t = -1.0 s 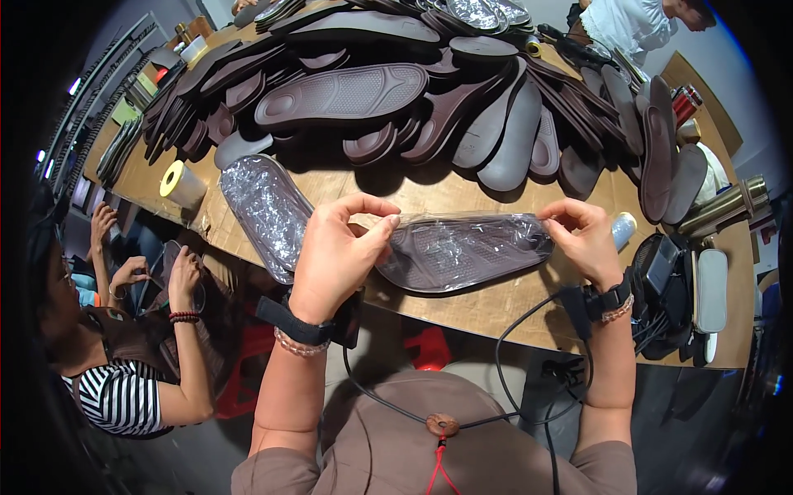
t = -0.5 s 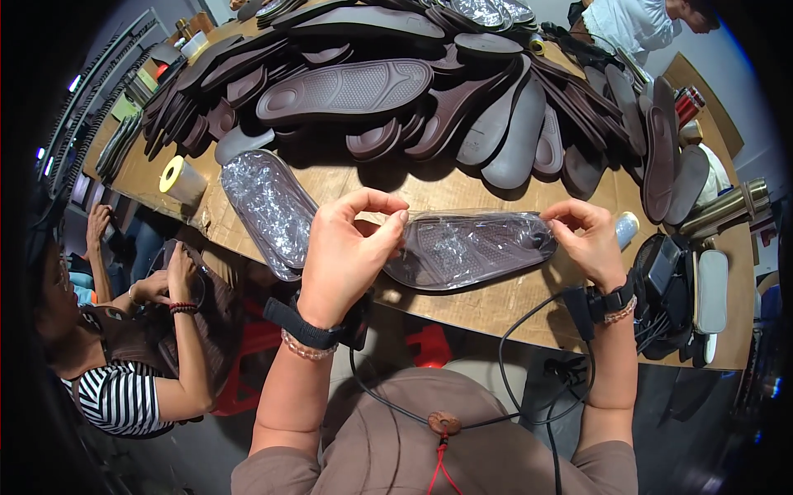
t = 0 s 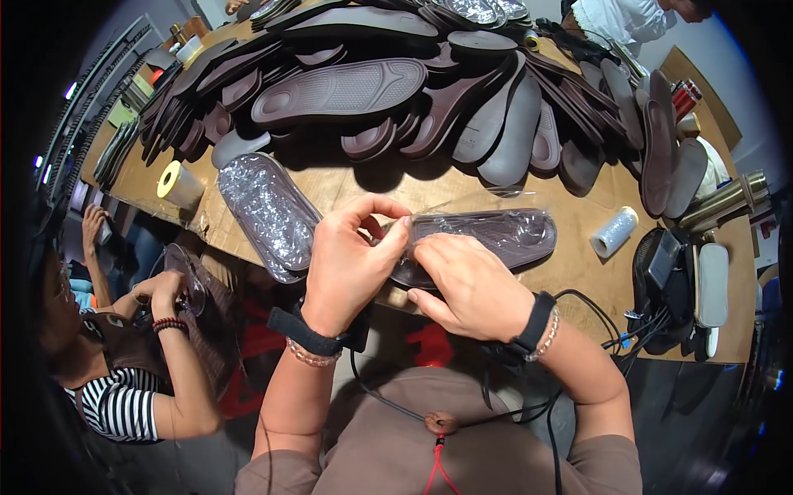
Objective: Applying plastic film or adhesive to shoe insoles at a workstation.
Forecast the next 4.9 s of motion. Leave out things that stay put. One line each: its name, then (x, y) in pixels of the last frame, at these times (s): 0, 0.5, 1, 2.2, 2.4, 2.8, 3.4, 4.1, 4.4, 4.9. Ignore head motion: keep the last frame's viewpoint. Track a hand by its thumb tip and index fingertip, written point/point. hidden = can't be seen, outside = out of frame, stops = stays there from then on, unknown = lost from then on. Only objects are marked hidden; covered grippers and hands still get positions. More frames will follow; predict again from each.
brown insole stack with glossy top: (468, 238) (468, 238) (468, 238) (468, 238) (468, 238) (462, 243) (454, 281) (440, 271) (433, 275) (446, 282)
clear plastic film sheet: (468, 218) (471, 224) (464, 247) (465, 246) (463, 246) (463, 235) (467, 273) (462, 282) stops
left hand: (406, 221)/(401, 220) (401, 225)/(399, 225) (390, 269)/(394, 256) (410, 307)/(423, 250) (403, 296)/(423, 248) (399, 276)/(424, 239) (402, 308)/(431, 267) (404, 323)/(429, 286) (406, 327)/(433, 291) (403, 328)/(432, 294)
right hand: (419, 295)/(419, 254) (548, 207)/(542, 177) (546, 245)/(536, 237) (497, 289)/(508, 232) (533, 273)/(539, 224) (544, 250)/(537, 219) (556, 280)/(550, 245) (511, 313)/(490, 278) (489, 322)/(461, 290) (490, 324)/(464, 297)

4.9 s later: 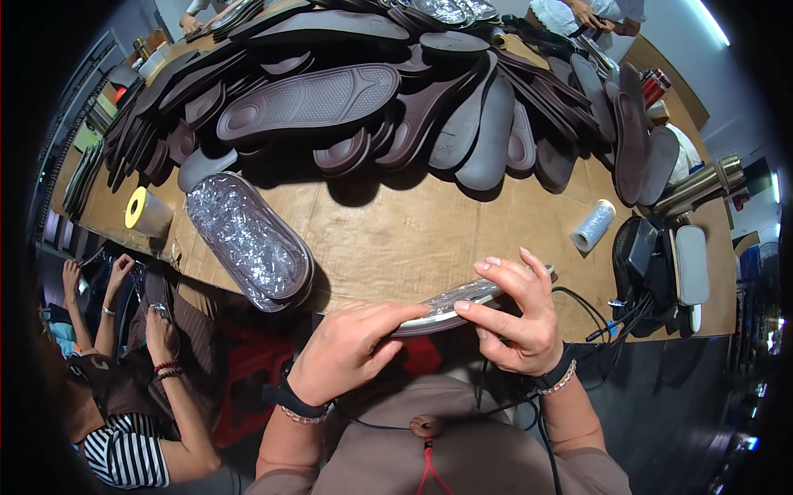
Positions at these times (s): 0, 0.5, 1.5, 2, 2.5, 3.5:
brown insole stack with glossy top: (454, 308) (457, 288) (449, 276) (448, 282) (441, 285) (433, 278)
clear plastic film sheet: (455, 297) (456, 283) (448, 270) (449, 275) (442, 280) (437, 271)
left hand: (397, 344)/(423, 308) (381, 327)/(416, 318) (390, 317)/(414, 282) (389, 322)/(412, 286) (383, 319)/(409, 287) (402, 308)/(414, 279)
right hand: (483, 330)/(456, 307) (520, 304)/(519, 277) (447, 338)/(435, 310) (493, 315)/(498, 270) (493, 310)/(481, 261) (500, 298)/(480, 263)

